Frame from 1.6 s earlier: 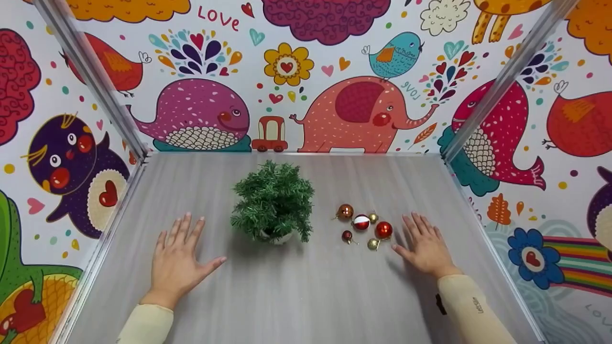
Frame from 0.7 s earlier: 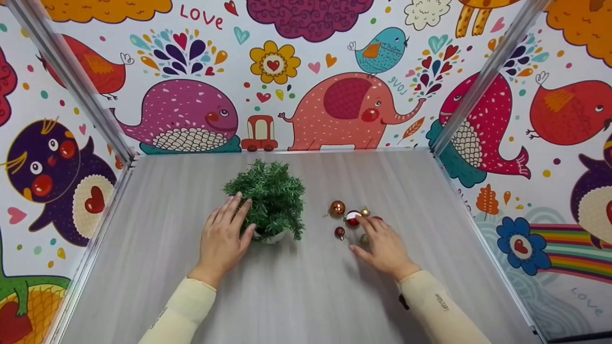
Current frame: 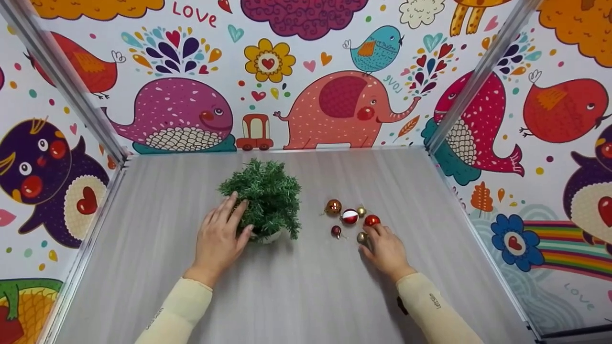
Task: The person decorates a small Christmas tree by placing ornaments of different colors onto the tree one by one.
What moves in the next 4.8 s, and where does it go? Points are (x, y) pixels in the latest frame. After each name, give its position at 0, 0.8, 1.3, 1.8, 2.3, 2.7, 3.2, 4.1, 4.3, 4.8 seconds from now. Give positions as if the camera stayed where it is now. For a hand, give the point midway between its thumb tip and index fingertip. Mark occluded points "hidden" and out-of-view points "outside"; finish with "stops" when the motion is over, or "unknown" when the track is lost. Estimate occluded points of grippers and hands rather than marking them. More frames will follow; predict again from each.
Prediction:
small gold ball ornament: (362, 237) (362, 238) (354, 236) (328, 235) (309, 233) (301, 233) (294, 232) (289, 229) (290, 230) (285, 238)
left hand: (248, 218) (249, 217) (248, 217) (248, 217) (249, 217) (251, 217) (252, 219) (278, 245) (276, 241) (274, 238)
right hand: (362, 241) (362, 242) (354, 242) (328, 241) (308, 239) (301, 239) (294, 239) (288, 237) stops

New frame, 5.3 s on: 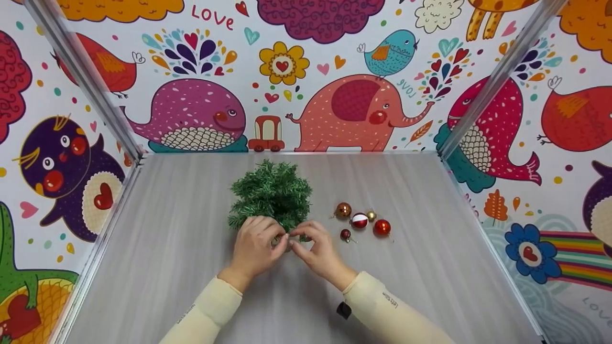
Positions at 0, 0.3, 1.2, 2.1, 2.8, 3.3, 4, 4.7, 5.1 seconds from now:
small gold ball ornament: (289, 247) (288, 248) (296, 235) (282, 241) stops
left hand: (284, 239) (284, 238) (284, 228) (279, 228) (280, 230) (279, 228) (270, 216) stops
right hand: (289, 243) (292, 242) (295, 229) (293, 232) (292, 237) (293, 233) (327, 245) (359, 244) (346, 238)

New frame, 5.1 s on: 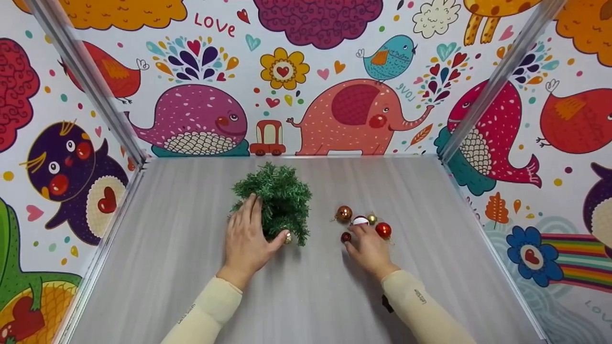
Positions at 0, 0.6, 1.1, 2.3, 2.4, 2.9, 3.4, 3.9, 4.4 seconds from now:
left hand: (273, 218) (274, 216) (274, 216) (261, 220) (261, 220) (256, 219) (252, 220) stops

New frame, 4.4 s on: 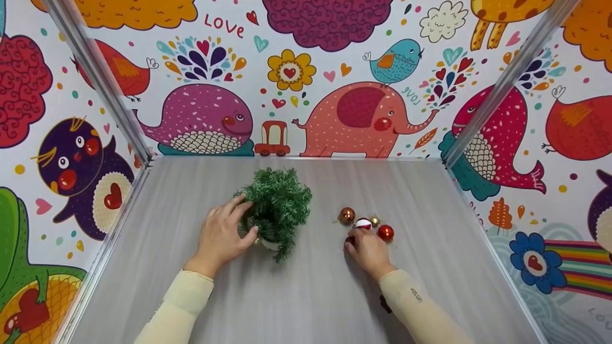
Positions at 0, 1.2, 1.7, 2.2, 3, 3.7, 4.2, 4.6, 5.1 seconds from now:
small dark red ball ornament: (350, 240) (318, 232) (310, 231) (302, 231) (300, 236) (295, 241) (293, 239) (297, 232) (298, 234)
left hand: (253, 218) (255, 219) (262, 222) (285, 238) (287, 235) (289, 233) (286, 232) (284, 223) (283, 223)
right hand: (348, 243) (318, 236) (310, 235) (303, 235) (304, 238) (294, 242) (297, 236) (299, 227) (299, 229)

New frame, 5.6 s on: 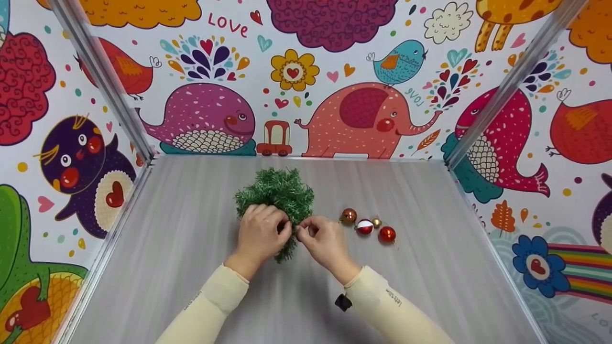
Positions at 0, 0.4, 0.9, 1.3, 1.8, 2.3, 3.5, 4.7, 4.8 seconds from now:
left hand: (286, 225) (286, 226) (278, 219) (277, 223) (278, 223) (278, 223) (279, 222) (271, 224) (270, 223)
right hand: (299, 232) (302, 230) (325, 238) (337, 244) (354, 248) (379, 238) (387, 238) stops

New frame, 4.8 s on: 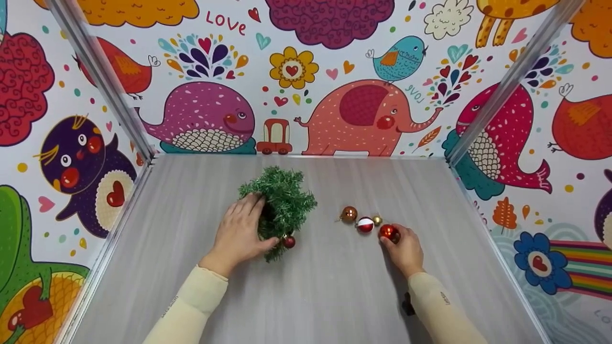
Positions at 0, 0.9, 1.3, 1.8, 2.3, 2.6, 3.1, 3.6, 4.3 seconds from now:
large shiny red ball ornament: (388, 233) (388, 234) (388, 233) (384, 228) (350, 229) (336, 230) (324, 229) (318, 230) (314, 228)
left hand: (270, 222) (266, 223) (266, 223) (267, 223) (267, 229) (266, 233) (266, 235) (267, 232) (288, 237)
right hand: (387, 236) (388, 236) (388, 236) (383, 233) (349, 232) (335, 235) (323, 231) (319, 233) (317, 232)

